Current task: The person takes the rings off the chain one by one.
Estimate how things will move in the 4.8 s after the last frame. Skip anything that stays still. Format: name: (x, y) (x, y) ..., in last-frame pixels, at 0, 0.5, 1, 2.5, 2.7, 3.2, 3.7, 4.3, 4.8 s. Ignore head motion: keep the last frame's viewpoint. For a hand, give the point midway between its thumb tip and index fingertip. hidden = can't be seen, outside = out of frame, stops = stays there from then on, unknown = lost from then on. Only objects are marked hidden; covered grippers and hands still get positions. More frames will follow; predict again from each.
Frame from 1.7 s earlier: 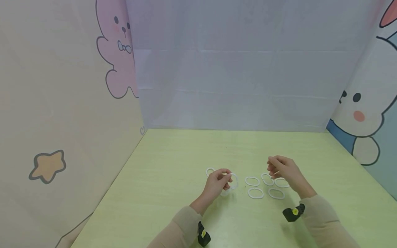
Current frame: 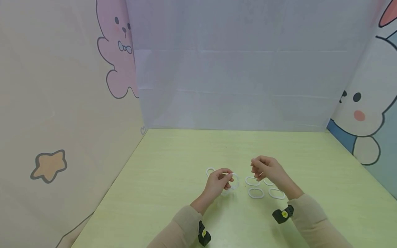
white oval plastic ring: hidden hidden hidden (235, 182) (235, 182) (235, 179) (238, 173) stops
right hand: (250, 164) (245, 166) (241, 169) (235, 176) (235, 176) (237, 173) (240, 168) (242, 170) (242, 172)

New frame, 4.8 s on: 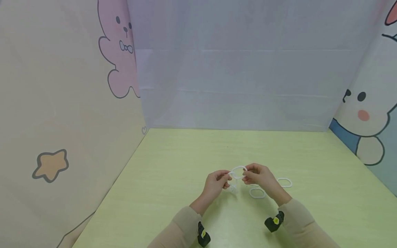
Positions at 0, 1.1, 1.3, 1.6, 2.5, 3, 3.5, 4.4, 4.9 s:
white oval plastic ring: (238, 172) (237, 171) (237, 171) (238, 171) (241, 168) (247, 165) stops
right hand: (243, 172) (242, 173) (242, 173) (242, 174) (245, 172) (252, 170) (254, 170) (255, 167) (252, 165)

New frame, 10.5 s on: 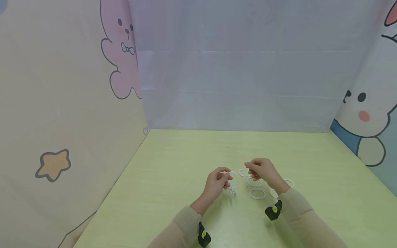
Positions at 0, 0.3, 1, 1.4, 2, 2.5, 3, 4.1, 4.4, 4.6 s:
left hand: (230, 173) (230, 173) (230, 173) (231, 173) (232, 173) (232, 175) (234, 177) (235, 180) stops
right hand: (245, 166) (244, 167) (240, 168) (238, 169) (234, 173) (234, 176) (236, 174) (239, 168) stops

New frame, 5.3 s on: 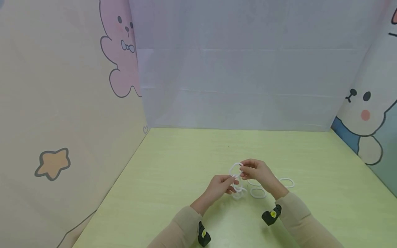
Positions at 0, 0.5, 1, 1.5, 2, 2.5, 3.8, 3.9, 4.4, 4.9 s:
white plastic link chain: (238, 189) (238, 188) (235, 188) (235, 186) (235, 186) (234, 185) (231, 184) stops
left hand: (236, 180) (235, 179) (233, 178) (232, 177) (230, 175) (230, 174) stops
right hand: (239, 167) (240, 168) (240, 169) (241, 168) (241, 171) (241, 172) (240, 171) (240, 172) (242, 174) (244, 176)

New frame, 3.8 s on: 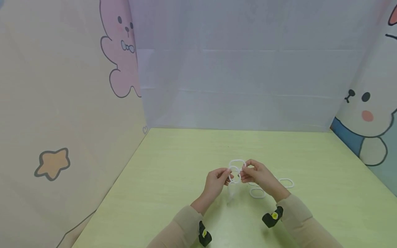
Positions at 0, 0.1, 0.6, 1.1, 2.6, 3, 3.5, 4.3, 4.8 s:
white oval plastic ring: (237, 166) (237, 166) (239, 168) (241, 170) (242, 179) (243, 181) (243, 186) stops
right hand: (242, 169) (242, 170) (243, 172) (245, 174) (246, 180) (247, 182) (248, 186) (248, 189) (248, 189)

